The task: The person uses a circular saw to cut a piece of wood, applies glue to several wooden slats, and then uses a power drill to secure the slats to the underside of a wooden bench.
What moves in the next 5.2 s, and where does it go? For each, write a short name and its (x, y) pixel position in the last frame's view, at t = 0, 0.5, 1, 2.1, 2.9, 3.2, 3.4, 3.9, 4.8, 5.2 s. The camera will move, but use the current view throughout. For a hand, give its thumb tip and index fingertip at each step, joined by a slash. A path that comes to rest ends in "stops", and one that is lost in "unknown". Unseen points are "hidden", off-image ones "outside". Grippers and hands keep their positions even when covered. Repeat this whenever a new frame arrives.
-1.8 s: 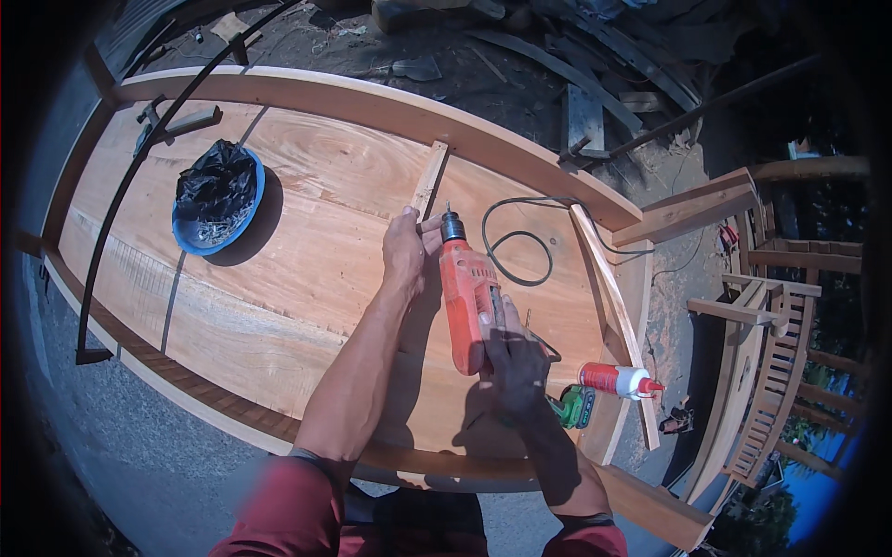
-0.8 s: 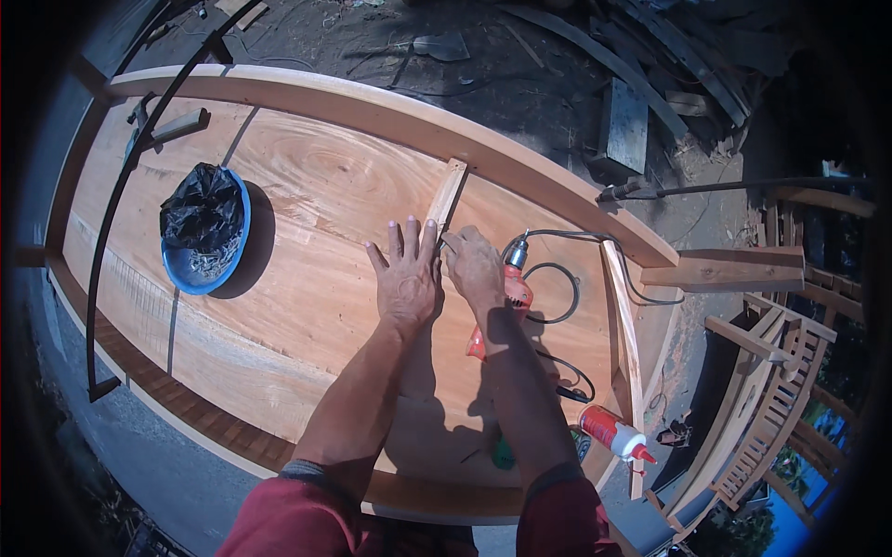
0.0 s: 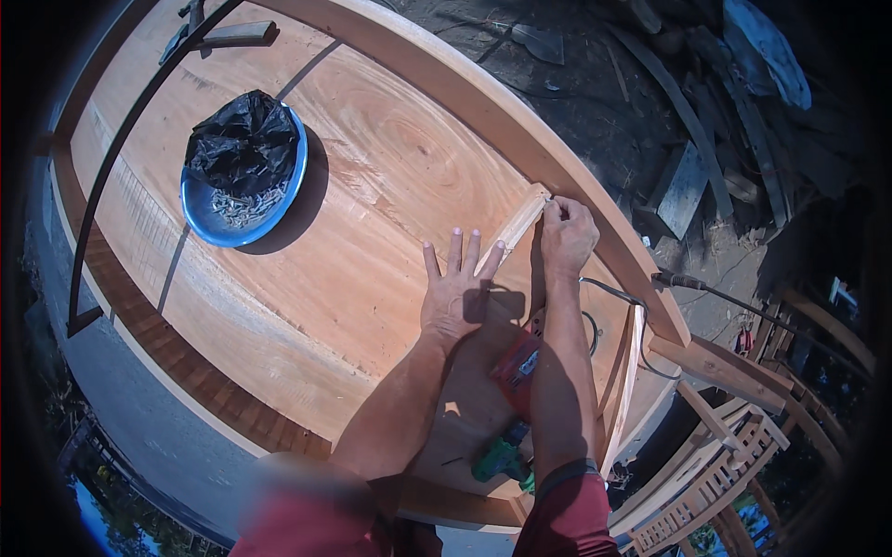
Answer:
orange corded power drill: (520, 370) (520, 370) (520, 370) (538, 283) (526, 286) (531, 285) (536, 286) (583, 250) (578, 226) (566, 235)
right hand: (556, 202)/(555, 203) (540, 197)/(542, 197) (535, 286)/(556, 263) (517, 352)/(548, 309) (511, 345)/(530, 308) (520, 346)/(535, 303) (534, 350)/(537, 302) (584, 306)/(612, 250) (574, 284)/(605, 233) (582, 311)/(591, 233)

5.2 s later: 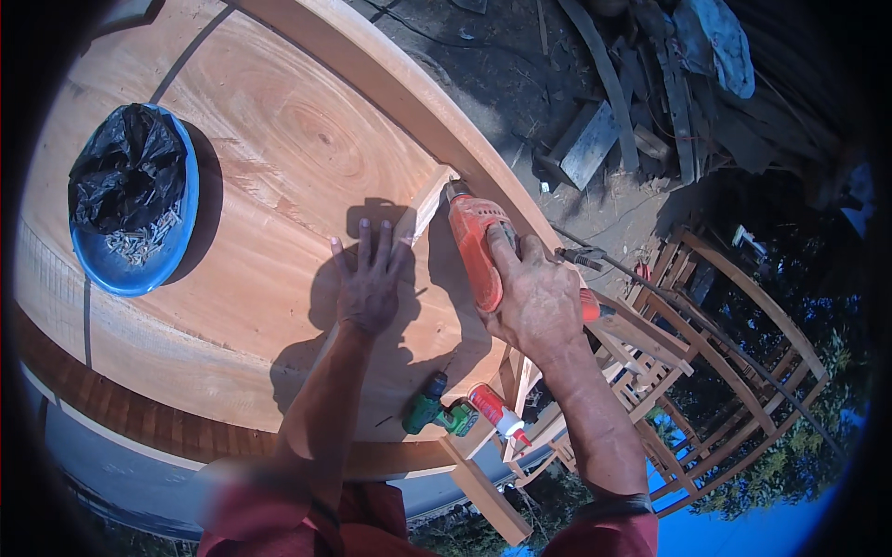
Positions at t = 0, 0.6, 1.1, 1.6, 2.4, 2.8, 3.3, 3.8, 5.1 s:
left hand: (388, 274)/(403, 236) (480, 186)/(493, 204) (479, 186)/(495, 198) (462, 182)/(490, 194) (408, 252)/(407, 212) stops
right hand: (492, 303)/(502, 231) (486, 297)/(506, 223) (499, 289)/(505, 222) (481, 291)/(488, 222) (486, 267)/(513, 229) (486, 288)/(514, 227) (478, 285)/(511, 228) (488, 300)/(505, 228) (484, 285)/(508, 219)

